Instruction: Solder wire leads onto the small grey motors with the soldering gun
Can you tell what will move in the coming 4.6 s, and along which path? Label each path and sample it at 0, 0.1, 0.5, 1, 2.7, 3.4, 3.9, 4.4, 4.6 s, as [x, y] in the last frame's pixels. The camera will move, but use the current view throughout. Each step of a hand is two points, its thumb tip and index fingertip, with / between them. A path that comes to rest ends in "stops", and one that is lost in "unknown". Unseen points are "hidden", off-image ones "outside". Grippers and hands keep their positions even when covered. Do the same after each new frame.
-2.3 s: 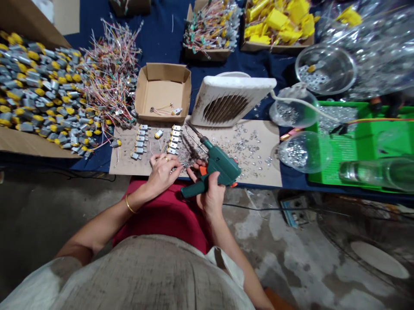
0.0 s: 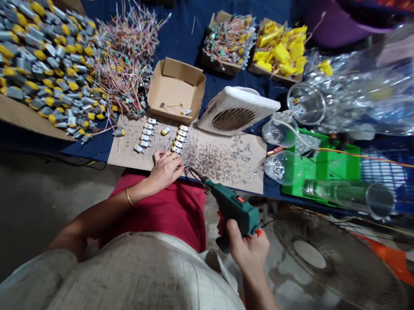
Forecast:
green soldering gun: [233, 208] [233, 207] [231, 206] [228, 206] [243, 220] [233, 193] [228, 177] [220, 170] [221, 171]
right hand: [227, 216]/[224, 230] [227, 215]/[223, 230] [225, 213]/[224, 229] [219, 214]/[221, 220] [232, 225]/[230, 225] unknown

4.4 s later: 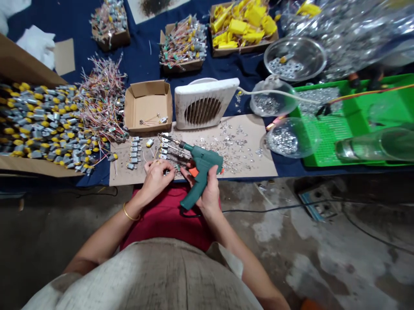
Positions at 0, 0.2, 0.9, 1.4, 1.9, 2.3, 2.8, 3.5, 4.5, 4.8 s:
green soldering gun: [202, 164] [203, 164] [202, 164] [202, 164] [222, 168] [241, 174] [245, 174] [259, 161] [251, 157] [256, 163]
small grey motor with yellow cap and wire leads: [177, 170] [178, 169] [177, 170] [177, 170] [178, 171] [161, 161] [155, 143] [166, 110] [162, 103] [162, 103]
left hand: [173, 169]/[173, 173] [173, 169]/[173, 173] [174, 170]/[174, 172] [174, 170]/[174, 173] [174, 175]/[173, 165] [157, 155]/[156, 157] [131, 134]/[131, 136] [154, 89]/[151, 93] unknown
right hand: [216, 164]/[200, 160] [216, 163]/[200, 160] [216, 164]/[200, 160] [214, 163]/[198, 160] [238, 171]/[218, 161] [265, 180]/[239, 164] [267, 177]/[241, 162] [282, 162]/[258, 150] [270, 156]/[244, 148] [277, 164]/[248, 152]

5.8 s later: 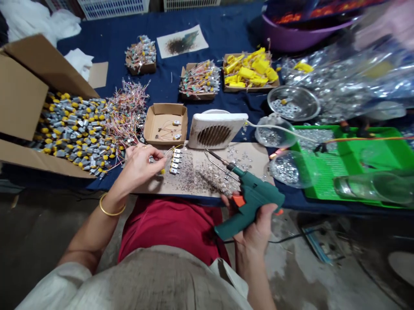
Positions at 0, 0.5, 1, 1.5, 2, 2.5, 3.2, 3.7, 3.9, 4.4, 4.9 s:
green soldering gun: [255, 195] [261, 201] [254, 207] [254, 206] [256, 208] [257, 209] [252, 210] [247, 222] [246, 224] [242, 226] [232, 219]
small grey motor with yellow cap and wire leads: [162, 171] [188, 176] [189, 177] [189, 176] [190, 179] [189, 175] [189, 178] stops
left hand: [165, 159]/[161, 162] [171, 186]/[168, 186] [175, 184]/[175, 183] [186, 177]/[189, 173] [190, 181]/[190, 179] [190, 172]/[188, 175] [176, 194]/[176, 193] [180, 193]/[180, 195] [182, 190]/[182, 192] [183, 188]/[183, 190] [183, 184]/[184, 186]
right hand: [275, 203]/[250, 189] [281, 209]/[257, 193] [268, 211]/[251, 198] [269, 214]/[247, 204] [271, 215]/[247, 205] [271, 215]/[250, 206] [264, 216]/[240, 210] [256, 225]/[234, 226] [254, 228]/[235, 238] [243, 231]/[231, 246] [229, 228]/[228, 240]

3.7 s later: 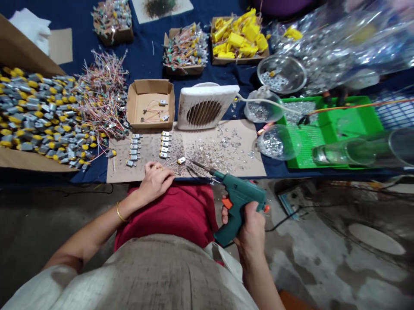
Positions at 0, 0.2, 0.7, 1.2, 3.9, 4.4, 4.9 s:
green soldering gun: [239, 195] [238, 198] [235, 200] [226, 195] [227, 190] [233, 182] [239, 173]
left hand: [173, 176]/[173, 178] [175, 173]/[175, 175] [176, 170]/[176, 173] [175, 166]/[176, 169] [175, 167]/[176, 169] [175, 168]/[176, 167] [171, 168]/[170, 170]
right hand: [248, 197]/[226, 201] [245, 200]/[228, 211] [235, 204]/[224, 218] [223, 203]/[222, 214] [219, 198]/[219, 203] unknown

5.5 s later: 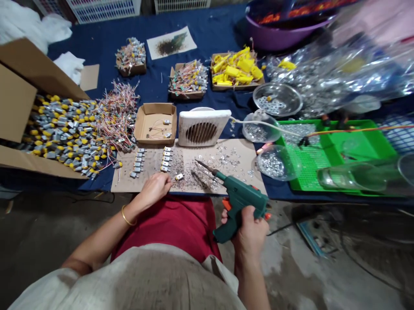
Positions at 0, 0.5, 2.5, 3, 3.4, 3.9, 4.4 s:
green soldering gun: [242, 198] [247, 198] [212, 174] [224, 183] [234, 190] [247, 199] [246, 199]
small grey motor with yellow cap and wire leads: [179, 177] [170, 160] [166, 132] stops
small grey motor with yellow cap and wire leads: [118, 164] [118, 164] [118, 164] [116, 162] [85, 152] [163, 180] [180, 183]
left hand: [170, 183]/[169, 185] [171, 159]/[166, 161] [106, 166]/[107, 165] [118, 164]/[116, 162] [81, 152]/[89, 153] [164, 183]/[161, 182] [163, 177]/[160, 177]
right hand: [244, 201]/[231, 207] [249, 199]/[238, 205] [214, 176]/[216, 177] unknown

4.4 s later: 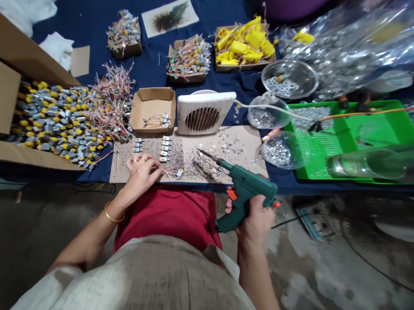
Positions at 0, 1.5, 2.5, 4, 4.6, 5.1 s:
green soldering gun: [248, 188] [233, 185] [233, 193] [223, 174] [210, 177] [242, 182]
left hand: [161, 167]/[159, 167] [173, 171]/[174, 173] [172, 172]/[173, 174] stops
right hand: [255, 190]/[242, 189] [238, 187]/[224, 190] [233, 197]/[223, 202] [219, 179]/[236, 194] [207, 187]/[214, 188] [239, 191]/[246, 205]

